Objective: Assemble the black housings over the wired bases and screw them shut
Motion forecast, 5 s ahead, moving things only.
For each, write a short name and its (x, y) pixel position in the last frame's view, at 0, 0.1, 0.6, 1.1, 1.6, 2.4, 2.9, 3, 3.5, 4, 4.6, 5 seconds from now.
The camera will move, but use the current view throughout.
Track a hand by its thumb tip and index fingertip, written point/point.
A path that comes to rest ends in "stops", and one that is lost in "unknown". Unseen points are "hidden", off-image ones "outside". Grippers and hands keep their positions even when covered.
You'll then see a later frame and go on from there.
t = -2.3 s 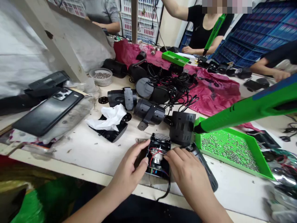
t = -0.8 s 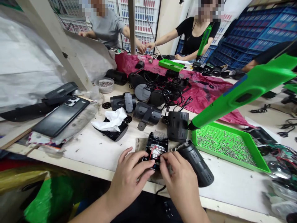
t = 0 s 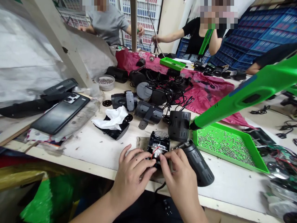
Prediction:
black wired base with power cord: (158, 150) (158, 150) (156, 151) (158, 150) (158, 148) (159, 149) (161, 148) (161, 148) (162, 149) (161, 148) (162, 149) (164, 147)
left hand: (153, 164)/(156, 164) (154, 166)/(155, 164) (157, 167)/(152, 166) (160, 166)/(157, 165) (160, 166)/(158, 165) (163, 167)/(160, 164) (168, 167)/(164, 165) (168, 167)/(164, 165) (166, 166)/(164, 165) (165, 166)/(165, 165) (165, 165)/(165, 164) (163, 165)/(165, 161)
right hand: (163, 156)/(163, 159) (165, 157)/(168, 154) (168, 170)/(166, 164) (163, 181)/(178, 161) (181, 166)/(179, 157) (181, 173)/(180, 166) (178, 159)/(180, 164) (178, 160)/(180, 166) (176, 161)/(177, 167) (175, 160)/(176, 167) (176, 165)/(173, 168) (174, 174)/(171, 163)

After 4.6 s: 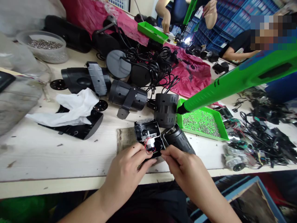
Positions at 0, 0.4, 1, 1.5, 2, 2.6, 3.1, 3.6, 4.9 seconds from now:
black wired base with power cord: (149, 140) (152, 139) (152, 139) (152, 141) (151, 144) (151, 143) (152, 150) (147, 147) (144, 147)
left hand: (154, 157)/(154, 156) (152, 158)/(154, 154) (144, 159)/(151, 155) (139, 161)/(149, 153) (132, 156)/(138, 144) (142, 147)/(137, 130) (130, 134)/(150, 132) (131, 132)/(148, 134) (127, 137)/(145, 129)
right hand: (165, 154)/(162, 157) (164, 164)/(160, 153) (164, 164)/(160, 155) (161, 167)/(159, 154) (177, 169)/(177, 157) (164, 154)/(157, 147) (170, 159)/(163, 154) (187, 165)/(182, 152) unknown

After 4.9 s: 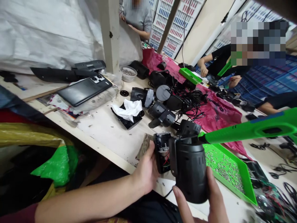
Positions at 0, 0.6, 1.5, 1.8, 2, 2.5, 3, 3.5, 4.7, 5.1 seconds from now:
black wired base with power cord: (162, 153) (158, 158) hidden hidden hidden hidden hidden hidden hidden hidden
black housing cover with bracket: hidden (171, 156) (171, 156) (171, 157) (171, 157) (167, 150) (177, 169) (180, 172) (180, 168) (181, 174)
left hand: (152, 140)/(166, 141) (154, 142)/(171, 144) (178, 160)/(171, 149) (178, 158)/(171, 149) (178, 157)/(170, 147) (167, 145)/(169, 145) (183, 177)/(176, 157) (190, 185)/(181, 157) (193, 181)/(179, 151) (189, 190)/(178, 156)

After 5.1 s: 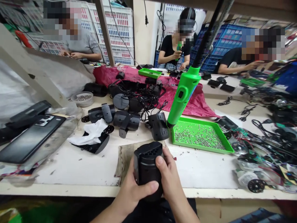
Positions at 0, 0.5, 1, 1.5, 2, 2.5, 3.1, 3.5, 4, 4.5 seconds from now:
black wired base with power cord: hidden hidden hidden (134, 168) (136, 177) hidden hidden hidden hidden hidden
black housing cover with bracket: (148, 170) (155, 171) (146, 154) (137, 152) (139, 158) (133, 157) (140, 154) (139, 155) (137, 154) hidden
left hand: (158, 181)/(149, 153) (161, 180)/(150, 148) (148, 161)/(144, 148) (132, 149)/(147, 151) (133, 157)/(144, 156) (135, 160)/(137, 153) (143, 160)/(137, 146) (144, 161)/(136, 148) (144, 161)/(136, 148) unknown
right hand: (156, 156)/(153, 147) (164, 149)/(157, 140) (174, 146)/(165, 139) outside/(138, 206) (178, 195)/(183, 196) (156, 183)/(154, 187) (165, 166)/(157, 158) (162, 174)/(159, 173) (160, 168)/(157, 172) (158, 172)/(155, 176)

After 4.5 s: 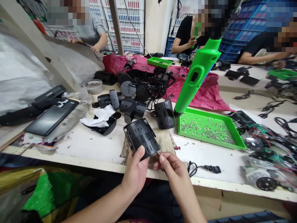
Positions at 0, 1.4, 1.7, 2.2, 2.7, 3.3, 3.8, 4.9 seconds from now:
black housing cover with bracket: hidden (158, 146) (187, 147) (178, 144) (178, 145) (177, 146) (201, 126) (200, 126)
right hand: (160, 156)/(156, 159) (154, 157)/(168, 138) (183, 156)/(191, 137) (178, 155)/(183, 140) (158, 163)/(160, 153) (179, 156)/(188, 136) (199, 127)/(215, 121) (161, 155)/(161, 159)

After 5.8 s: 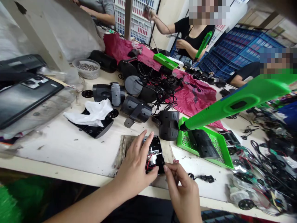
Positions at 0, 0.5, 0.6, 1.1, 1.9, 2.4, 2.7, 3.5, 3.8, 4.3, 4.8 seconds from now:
left hand: (152, 163)/(153, 132) (153, 162)/(153, 133) (153, 162)/(153, 133) (153, 162)/(155, 135) (153, 163)/(156, 136) (154, 161)/(157, 135) (153, 160)/(156, 134) (152, 165)/(157, 136) (152, 165)/(155, 135) (152, 168)/(153, 134) (140, 162)/(134, 133)
right hand: (167, 169)/(164, 167) (172, 176)/(170, 174) (172, 174)/(169, 177) (167, 168)/(165, 177) (168, 174)/(164, 172) (165, 177)/(162, 171) (164, 180)/(163, 170) (180, 183)/(177, 170) (178, 185)/(173, 174) (173, 189)/(169, 176) (171, 183)/(167, 171)

